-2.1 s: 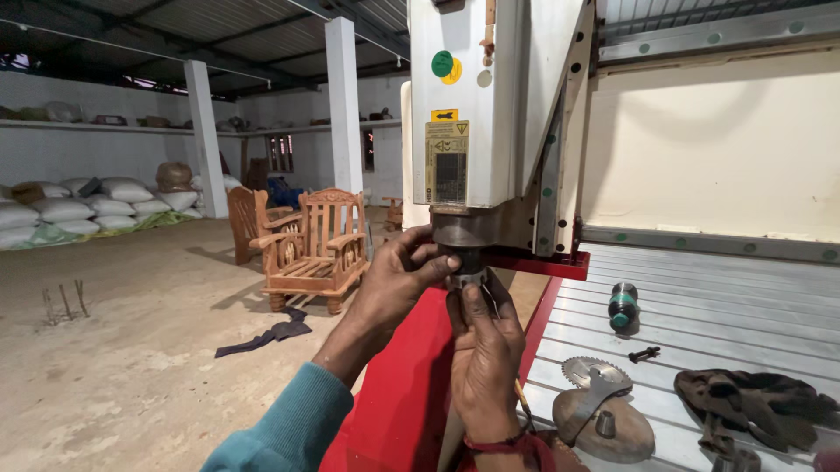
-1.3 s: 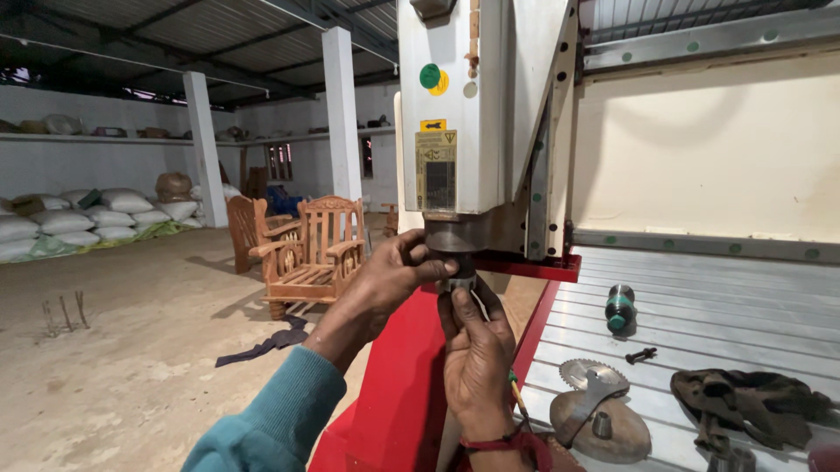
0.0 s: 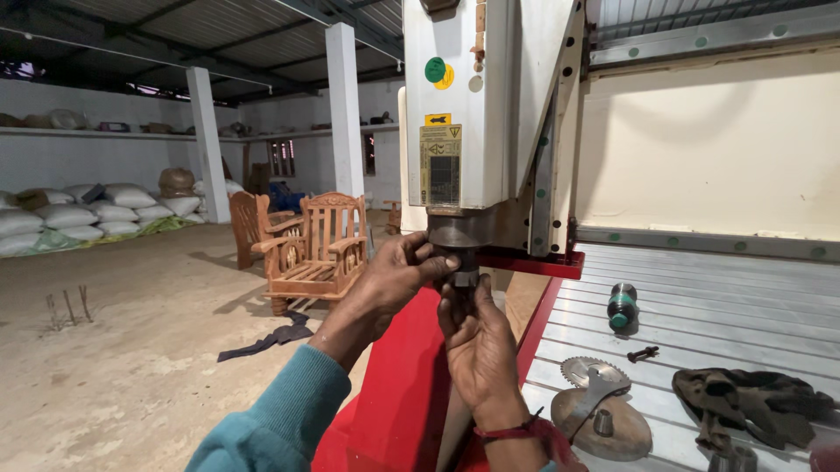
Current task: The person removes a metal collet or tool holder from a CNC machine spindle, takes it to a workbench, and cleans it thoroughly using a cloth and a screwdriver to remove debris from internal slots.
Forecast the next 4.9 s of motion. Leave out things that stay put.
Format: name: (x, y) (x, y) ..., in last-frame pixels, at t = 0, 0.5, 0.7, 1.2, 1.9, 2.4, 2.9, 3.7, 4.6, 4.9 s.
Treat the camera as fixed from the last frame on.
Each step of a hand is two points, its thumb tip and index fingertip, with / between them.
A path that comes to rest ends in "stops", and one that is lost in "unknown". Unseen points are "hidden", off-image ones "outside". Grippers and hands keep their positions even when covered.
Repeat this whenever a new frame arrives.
round metal collet nut: (463, 279) (461, 279) (462, 279) (462, 280) (463, 280) (462, 279) (460, 280) (461, 276) (462, 281) (531, 272)
left hand: (456, 263)/(458, 250) (454, 263)/(458, 247) (455, 264)/(458, 249) (455, 265)/(458, 249) (455, 264)/(458, 246) (454, 263)/(461, 245) (453, 265)/(458, 246) (420, 267)/(408, 234) (453, 265)/(454, 248) (454, 265)/(448, 242)
right hand: (486, 284)/(472, 275) (483, 285)/(470, 277) (485, 285)/(469, 277) (483, 285)/(468, 279) (487, 286)/(471, 280) (485, 285)/(473, 278) (484, 285)/(470, 280) (484, 282)/(472, 274) (477, 288)/(464, 279) (551, 283)/(534, 273)

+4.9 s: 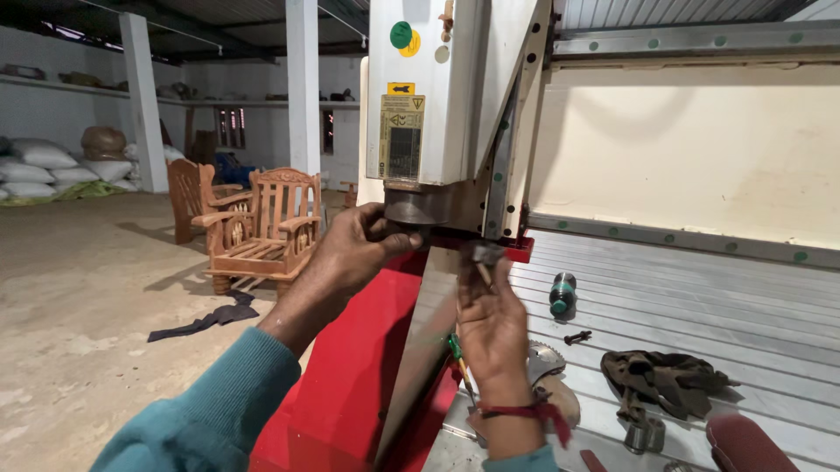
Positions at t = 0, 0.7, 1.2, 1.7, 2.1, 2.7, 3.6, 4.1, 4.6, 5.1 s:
round metal collet nut: (487, 254) (551, 255) (543, 256) (537, 256) (531, 257) (423, 263) (423, 261) (483, 304) (579, 396) (568, 444)
left hand: (413, 243)/(408, 220) (414, 246)/(412, 227) (414, 245)/(415, 227) (415, 244)/(414, 230) (416, 246)/(414, 232) (413, 247)/(417, 231) (414, 248)/(417, 234) (413, 248)/(414, 229) (515, 388)/(486, 326) (580, 471)/(565, 425)
right hand: (505, 265)/(490, 256) (577, 269)/(553, 246) (569, 271)/(542, 246) (565, 274)/(545, 257) (556, 274)/(541, 260) (432, 276)/(431, 255) (432, 267)/(423, 251) (493, 332)/(489, 291) (599, 426)/(598, 381) (637, 447)/(619, 423)

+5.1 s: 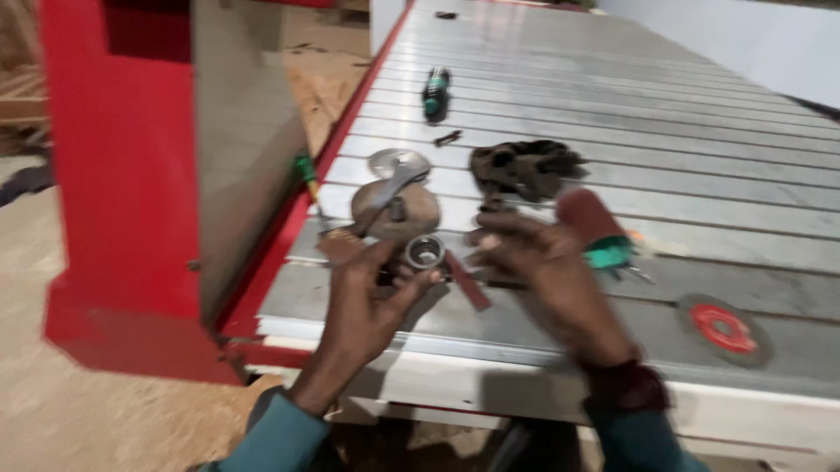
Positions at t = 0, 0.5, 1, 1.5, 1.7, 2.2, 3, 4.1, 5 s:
round metal collet nut: (424, 253) (371, 250) (357, 246) (360, 242) (365, 245) (362, 249) (359, 248) (372, 258) (376, 265)
screwdriver with green handle and yellow shaft: (312, 185) (312, 185) (300, 190) (363, 96) (407, 133) (443, 234) (395, 301) (462, 259) (469, 244)
left hand: (436, 276)/(422, 235) (380, 275)/(362, 228) (361, 270)/(350, 223) (368, 271)/(352, 223) (372, 274)/(356, 219) (368, 272)/(366, 230) (365, 274)/(364, 228) (374, 286)/(377, 234) (376, 290)/(382, 246)
right hand: (489, 240)/(476, 221) (333, 199)/(354, 190) (326, 211)/(355, 215) (429, 92)/(424, 103) (470, 152)/(455, 155) (410, 245)/(406, 230) (382, 276)/(379, 255) (415, 266)/(414, 254) (429, 256)/(426, 248)

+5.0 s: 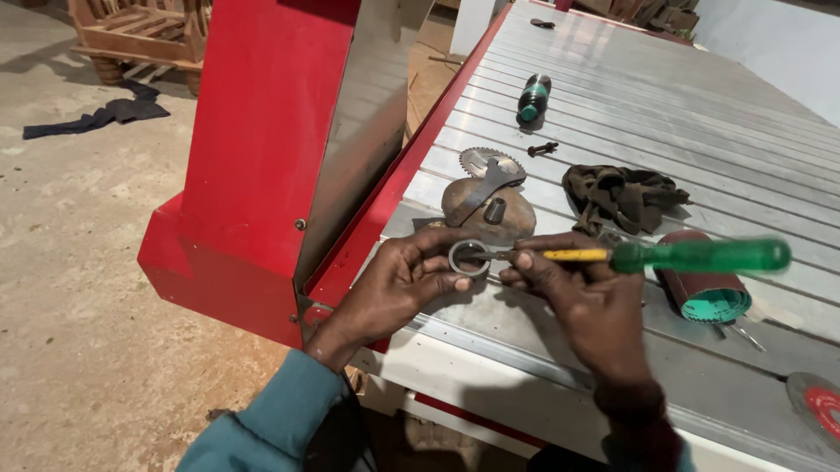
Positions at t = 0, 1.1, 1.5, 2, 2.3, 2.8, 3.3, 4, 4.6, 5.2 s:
round metal collet nut: (469, 258) (446, 253) (447, 252) (433, 247) (441, 245) (437, 245) (438, 250) (449, 253) (453, 260) (455, 264)
screwdriver with green handle and yellow shaft: (619, 257) (576, 303) (566, 308) (526, 326) (578, 264) (553, 291) (530, 328) (572, 276) (580, 322) (555, 319)
left hand: (464, 284)/(477, 241) (468, 276)/(456, 230) (467, 277)/(458, 230) (461, 257)/(432, 234) (460, 268)/(450, 221) (463, 267)/(443, 225) (466, 262)/(429, 233) (464, 280)/(462, 231) (478, 283)/(456, 240) (483, 280)/(449, 247)
right hand: (529, 261)/(525, 252) (490, 275)/(493, 263) (483, 280)/(485, 265) (463, 275)/(473, 267) (495, 250)/(498, 242) (473, 268)/(479, 254) (463, 278)/(474, 267) (489, 264)/(493, 251) (498, 282)/(506, 274) (486, 285)/(495, 277)

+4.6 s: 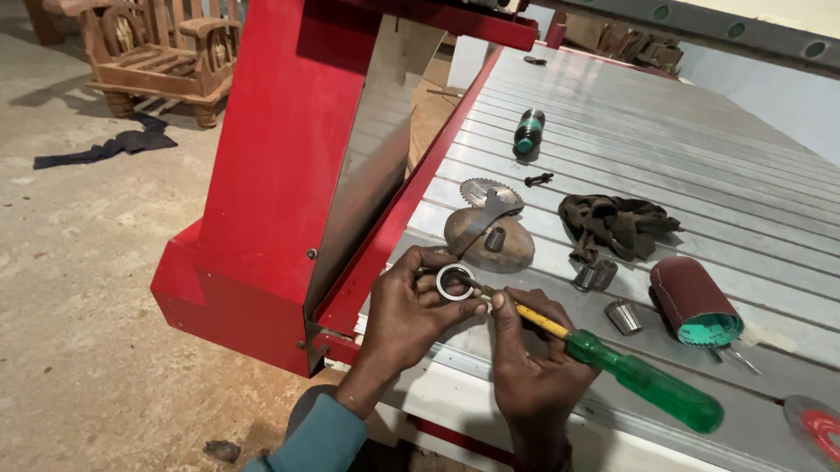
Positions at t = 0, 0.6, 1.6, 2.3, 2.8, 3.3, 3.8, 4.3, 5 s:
round metal collet nut: (454, 282) (456, 286) (454, 285) (456, 280) (458, 287) (470, 295) stops
screwdriver with green handle and yellow shaft: (577, 342) (554, 340) (558, 370) (569, 369) (596, 326) (596, 244) (608, 321) (608, 278) (626, 274)
left hand: (479, 305)/(456, 263) (484, 301)/(450, 269) (480, 297)/(443, 266) (475, 294)/(445, 264) (473, 310)/(465, 263) (479, 327)/(486, 277) (477, 321)/(476, 271) (473, 324)/(486, 277) (474, 317)/(488, 272)
right hand: (498, 304)/(506, 296) (487, 307)/(496, 299) (489, 316)/(506, 310) (493, 315)/(508, 303) (508, 303)/(514, 290) (523, 286)/(520, 274) (525, 304)/(532, 295) (525, 290)/(528, 277) (534, 294)/(537, 280)

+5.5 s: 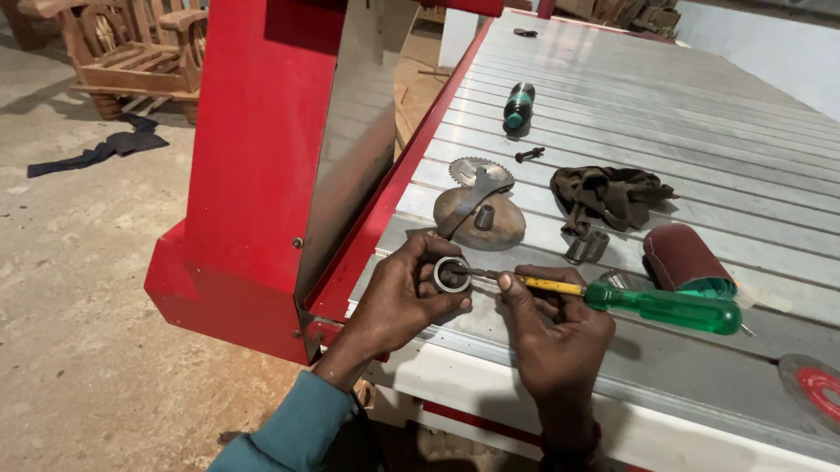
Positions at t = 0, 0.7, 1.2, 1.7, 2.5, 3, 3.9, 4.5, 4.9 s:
round metal collet nut: (451, 274) (451, 278) (463, 293) (457, 296) (460, 300) (460, 297) stops
screwdriver with green handle and yellow shaft: (596, 295) (594, 283) (560, 197) (630, 284) (592, 293) (589, 311) (583, 324) (594, 305) (570, 331)
left hand: (468, 305)/(457, 258) (465, 309)/(467, 263) (474, 323)/(479, 280) (470, 325)/(469, 278) (476, 332)/(474, 285) (478, 329)/(470, 280) (477, 329)/(470, 280) (477, 326)/(472, 275) (475, 321)/(468, 272)
right hand: (507, 283)/(515, 277) (504, 280)/(508, 276) (500, 266)/(496, 253) (541, 300)/(541, 283) (517, 299)/(514, 285) (512, 304)/(516, 293) (511, 307)/(508, 293) (519, 304)/(513, 291) (504, 312)/(504, 298)

